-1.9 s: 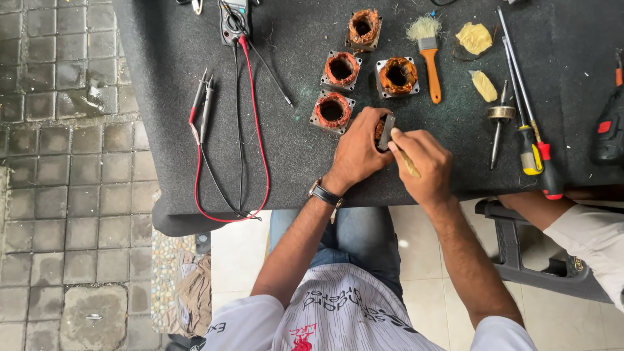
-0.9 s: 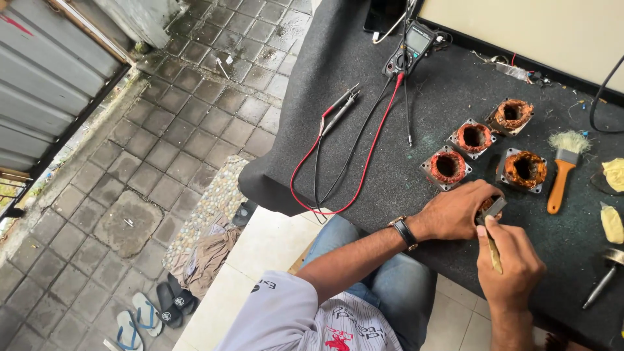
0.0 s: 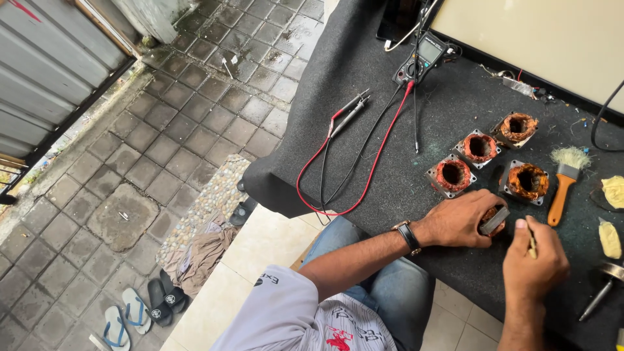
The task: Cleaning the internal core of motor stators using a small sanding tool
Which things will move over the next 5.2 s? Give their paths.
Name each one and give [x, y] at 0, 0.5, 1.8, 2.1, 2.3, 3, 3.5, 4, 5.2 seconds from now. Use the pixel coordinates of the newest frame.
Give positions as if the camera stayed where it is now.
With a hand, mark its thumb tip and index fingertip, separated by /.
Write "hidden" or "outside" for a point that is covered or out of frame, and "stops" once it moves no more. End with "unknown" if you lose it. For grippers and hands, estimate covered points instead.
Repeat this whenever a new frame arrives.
copper-wound motor stator: [492, 220] [487, 231] [463, 235] [459, 231] [461, 232] [459, 234] [458, 233] [462, 233] [489, 213]
small yellow-handled sanding tool: [531, 242] [541, 251] [524, 246] [525, 247] [525, 246] [524, 247] [522, 269] [521, 270] [514, 260]
left hand: [493, 238]/[504, 208] [498, 258]/[500, 218] [473, 242]/[481, 229] [470, 242]/[479, 223] [469, 245]/[479, 223] [464, 259]/[482, 224] [464, 255]/[480, 220] [474, 250]/[478, 226] [494, 233]/[508, 213]
right hand: [524, 221]/[526, 220] [532, 231]/[527, 238] [513, 229]/[516, 238] [513, 231]/[515, 237] [513, 231]/[514, 236] [513, 232]/[514, 236] [510, 247]/[511, 249] [510, 247]/[511, 247] [508, 239]/[505, 237]

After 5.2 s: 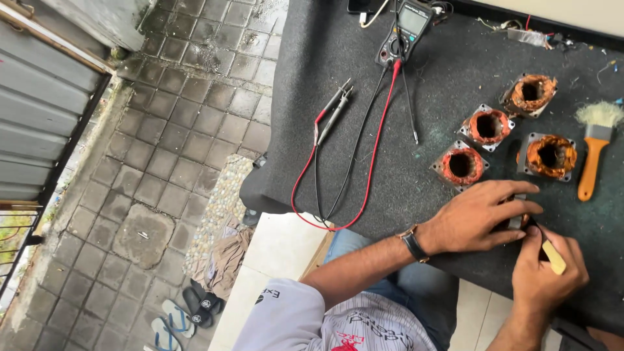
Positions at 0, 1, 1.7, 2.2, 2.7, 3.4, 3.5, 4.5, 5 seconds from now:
copper-wound motor stator: [517, 212] [513, 217] [507, 213] [510, 212] [510, 212] [513, 216] [510, 219] [506, 221] [495, 221]
left hand: [525, 235]/[539, 210] [513, 237]/[539, 198] [514, 237]/[530, 191] [515, 236]/[532, 189] [518, 236]/[532, 188] [530, 243]/[530, 193] [528, 241]/[527, 197] [526, 230]/[528, 204] [512, 207]/[527, 207]
right hand: [540, 229]/[537, 228] [551, 232]/[547, 234] [538, 244]/[539, 245] [540, 243]/[540, 242] [541, 240]/[540, 240] [538, 232]/[537, 234] [539, 235]/[537, 236] [542, 233]/[540, 234] [542, 229]/[541, 229]

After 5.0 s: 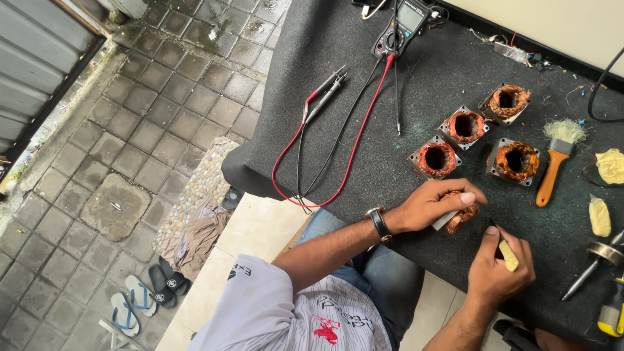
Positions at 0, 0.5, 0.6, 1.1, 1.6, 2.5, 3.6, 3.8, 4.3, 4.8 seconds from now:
copper-wound motor stator: [455, 212] [458, 213] [460, 214] [481, 222] [479, 210] [476, 217] [467, 219] stops
left hand: [471, 199]/[485, 202] [480, 204]/[487, 207] [486, 202]/[482, 212] [504, 222]/[499, 224] [494, 209]/[498, 213] [496, 213]/[487, 221] [479, 194]/[484, 223] [477, 196]/[485, 226] [477, 196]/[486, 220] [482, 197]/[482, 210]

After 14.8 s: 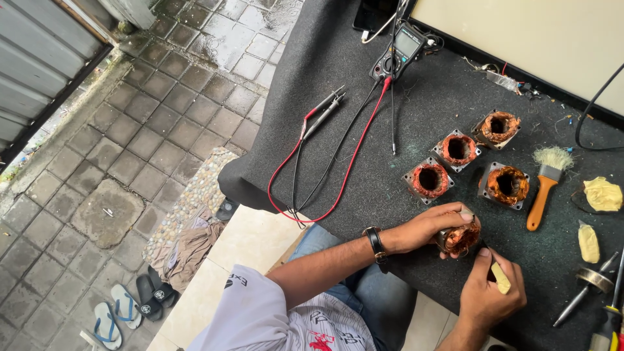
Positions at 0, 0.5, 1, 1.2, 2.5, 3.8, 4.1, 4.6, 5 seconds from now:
copper-wound motor stator: [459, 235] [459, 237] [459, 238] [458, 237] [452, 238] [421, 236] [421, 234] [420, 228] [420, 235]
small yellow-handled sanding tool: [498, 275] [498, 275] [498, 275] [498, 275] [500, 278] [486, 278] [483, 278] [482, 277] [479, 276]
left hand: [471, 218]/[473, 229] [472, 218]/[474, 230] [471, 219]/[474, 230] [470, 218]/[477, 229] [460, 216]/[474, 226] [420, 208]/[442, 229] [418, 205]/[442, 225] [417, 202]/[441, 219] [418, 207]/[440, 225]
right hand: [490, 251]/[488, 253] [489, 251]/[488, 251] [490, 251]/[488, 252] [488, 251]/[487, 252] [490, 256]/[488, 258] [475, 258]/[474, 260] [474, 259]/[472, 261] stops

